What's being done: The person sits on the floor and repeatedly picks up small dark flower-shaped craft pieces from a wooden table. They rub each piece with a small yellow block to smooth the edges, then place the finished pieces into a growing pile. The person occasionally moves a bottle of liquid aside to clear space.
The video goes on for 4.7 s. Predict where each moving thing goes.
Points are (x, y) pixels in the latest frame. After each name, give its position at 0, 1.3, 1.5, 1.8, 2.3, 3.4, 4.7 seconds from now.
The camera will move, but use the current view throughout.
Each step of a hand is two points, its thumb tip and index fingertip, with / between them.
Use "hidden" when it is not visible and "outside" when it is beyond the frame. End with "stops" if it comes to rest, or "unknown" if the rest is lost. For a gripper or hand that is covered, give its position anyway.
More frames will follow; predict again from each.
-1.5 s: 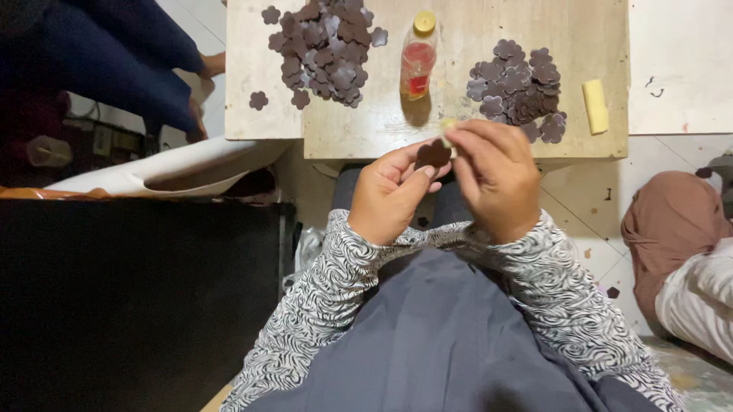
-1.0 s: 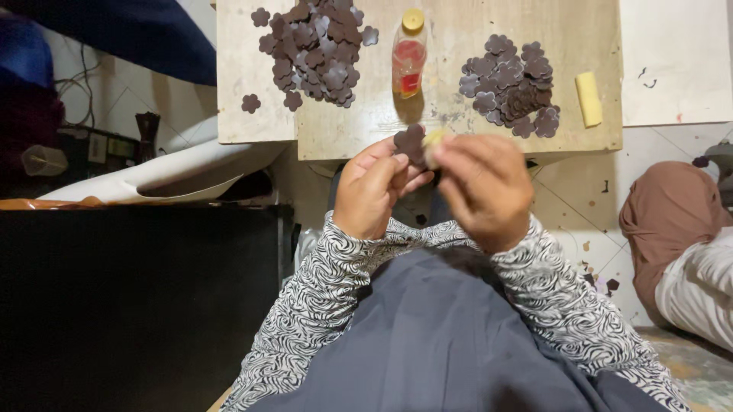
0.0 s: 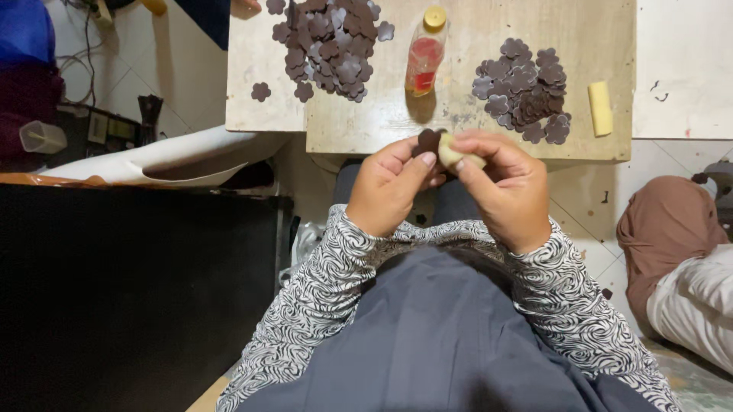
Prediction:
small folded yellow sponge block: (451, 152) (458, 137) (416, 149) (430, 153) (445, 143) (445, 142) (452, 140)
dark brown flower-shaped piece: (429, 143) (422, 147) (421, 145) (420, 143) (415, 143) (424, 154) (413, 150)
left hand: (429, 154)/(446, 136) (409, 160)/(426, 141) (423, 168)/(441, 144) (414, 158)/(432, 136) (400, 148)/(415, 137) (410, 163)/(426, 139) (398, 160)/(415, 133)
right hand: (460, 164)/(458, 144) (466, 159)/(464, 134) (440, 170)/(426, 153) (452, 172)/(444, 153) (459, 168)/(454, 146) (451, 151)/(447, 130) (458, 162)/(457, 145)

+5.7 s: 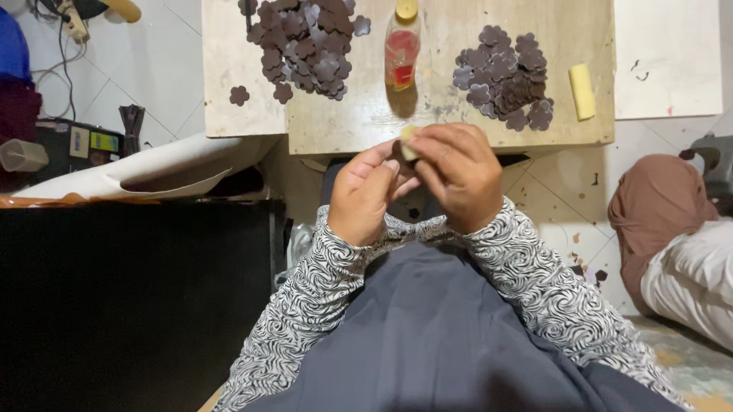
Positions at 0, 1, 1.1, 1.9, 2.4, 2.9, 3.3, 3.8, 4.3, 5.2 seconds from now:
small folded yellow sponge block: (408, 142) (406, 155) (403, 156) (404, 142) (431, 127) (407, 147) (430, 129) (437, 130) (411, 144) (391, 152)
dark brown flower-shaped piece: (400, 151) (385, 151) (383, 149) (396, 154) (405, 156) (399, 156) (404, 157) (405, 154) (399, 146) (405, 144)
left hand: (393, 158)/(412, 138) (394, 161)/(388, 130) (391, 159)/(385, 131) (396, 163)/(404, 139) (393, 164)/(403, 145) (396, 166)/(410, 147) (393, 165)/(406, 143) (390, 161)/(405, 140) (381, 154)/(396, 135) (397, 167)/(404, 139)
right hand: (420, 156)/(416, 137) (420, 173)/(409, 148) (412, 181)/(404, 150) (419, 156)/(415, 138) (440, 153)/(434, 131) (424, 170)/(414, 151) (442, 146)/(436, 129) (447, 147)/(443, 127) (425, 168)/(418, 150) (405, 179)/(397, 161)

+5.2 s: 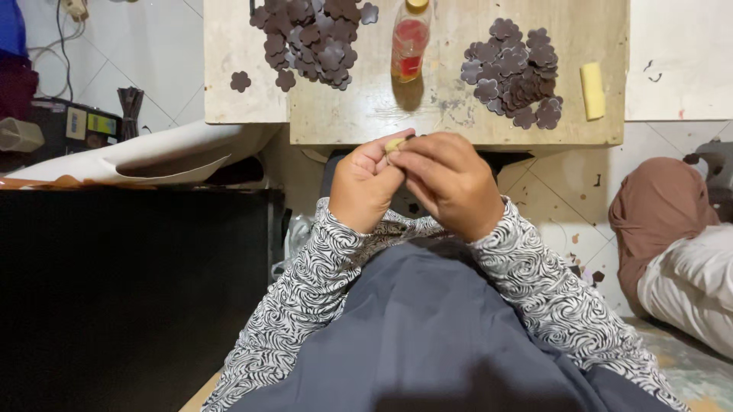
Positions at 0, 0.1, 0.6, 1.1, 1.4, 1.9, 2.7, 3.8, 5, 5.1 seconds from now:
small folded yellow sponge block: (395, 147) (404, 146) (418, 160) (474, 176) (484, 180) (514, 177) (525, 172) (514, 164) (501, 162) (499, 162)
dark brown flower-shaped piece: (409, 138) (408, 143) (407, 163) (375, 138) hidden hidden hidden hidden hidden hidden
left hand: (401, 162)/(408, 133) (403, 164)/(415, 134) (404, 164)/(414, 146) (374, 139)/(378, 131) (338, 76)/(324, 75) (349, 76)/(267, 82) (274, 63)/(222, 61) (313, 23)/(251, 23) (438, 56)/(383, 26) (436, 57)/(375, 24)
right hand: (408, 175)/(401, 156) (416, 162)/(411, 144) (424, 175)/(417, 147) (474, 172)/(471, 159) (481, 168)/(480, 151) (513, 162)/(515, 153) (524, 156)/(528, 147) (513, 152)/(518, 141) (494, 146)/(500, 133) (491, 145)/(496, 133)

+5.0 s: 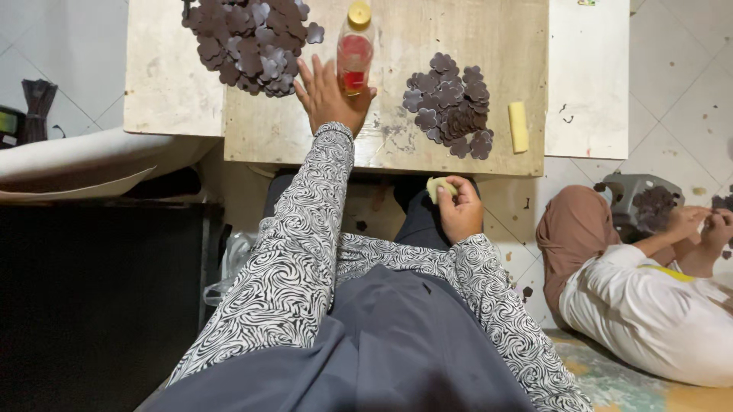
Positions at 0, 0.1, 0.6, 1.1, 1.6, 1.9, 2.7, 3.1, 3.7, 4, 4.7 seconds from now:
small folded yellow sponge block: (440, 189) (438, 189) (434, 186) (434, 188) (439, 188) (438, 150) (370, 140) (347, 148) (375, 149) (346, 158) (376, 155)
dark brown flower-shaped piece: (426, 119) (426, 119) (426, 119) (426, 117) (395, 133) (381, 141) hidden hidden (361, 174) (344, 156) (350, 165)
left hand: (382, 83)/(328, 48) (379, 83)/(319, 45) (408, 123)/(398, 116) (433, 124)/(427, 96) (397, 125)/(392, 125) (376, 145)/(380, 129) (372, 164)/(391, 156) (360, 177)/(383, 167) (349, 179)/(371, 163) (343, 167)/(363, 153) (334, 177)/(354, 166)
right hand: (434, 173)/(439, 160) (431, 172)/(436, 161) (429, 172)/(433, 163) (429, 170)/(431, 159) (440, 171)/(440, 162) (448, 148)/(447, 130) (382, 174)/(372, 151) (372, 182)/(361, 160) (383, 168)/(373, 148) (359, 195)/(351, 169) (384, 179)/(375, 159)

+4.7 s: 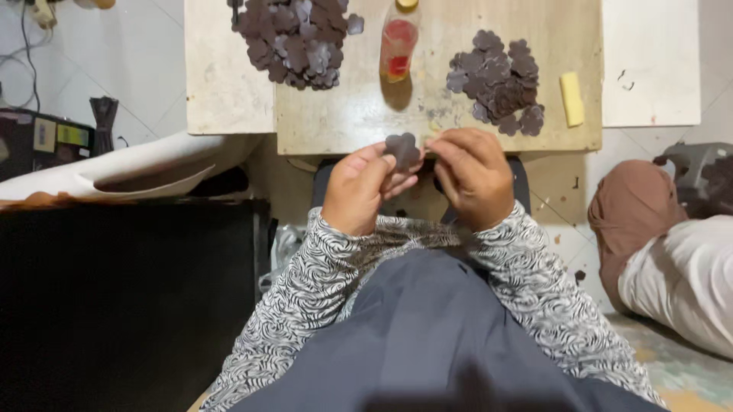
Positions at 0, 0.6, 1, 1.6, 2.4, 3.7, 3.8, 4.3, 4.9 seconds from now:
small folded yellow sponge block: (432, 137) (417, 138) (438, 136) (438, 133) (427, 138) (438, 136) (406, 154) (405, 157) (410, 145)
left hand: (387, 162)/(405, 151) (394, 159)/(415, 141) (386, 167)/(405, 151) (393, 163)/(415, 151) (400, 160)/(410, 150) (395, 172)/(407, 149) (402, 162)/(424, 151) (385, 161)/(409, 148) (389, 166)/(407, 143)
right hand: (439, 161)/(431, 141) (426, 159)/(423, 140) (440, 161)/(438, 141) (446, 153)/(443, 135) (443, 152)/(442, 133) (453, 154)/(443, 139) (428, 183)/(418, 162) (422, 177)/(410, 161) (436, 168)/(420, 146)

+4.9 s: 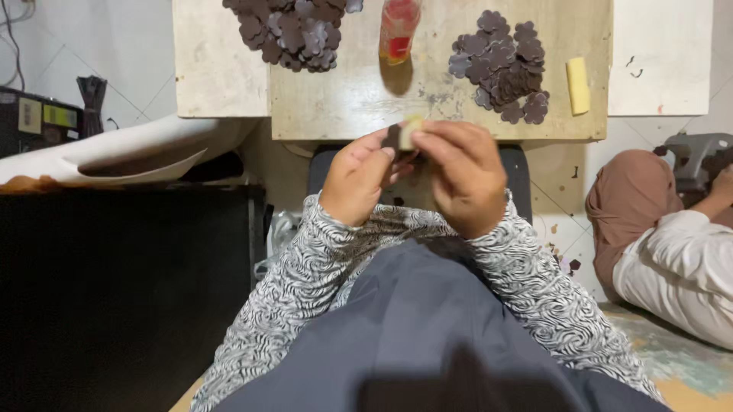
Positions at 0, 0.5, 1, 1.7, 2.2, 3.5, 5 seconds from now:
small folded yellow sponge block: (410, 132) (399, 144) (407, 148) (399, 136) (398, 141) (405, 141) (397, 148)
left hand: (387, 153)/(407, 129) (391, 150)/(415, 131) (393, 158)/(387, 115) (402, 158)/(420, 137) (382, 138)/(407, 119) (396, 163)/(389, 119) (396, 164)/(409, 141)
right hand: (436, 156)/(421, 132) (416, 166)/(407, 148) (418, 161)/(415, 146) (417, 157)/(413, 143) (412, 168)/(409, 148) (413, 161)/(408, 143) (412, 165)/(401, 151)

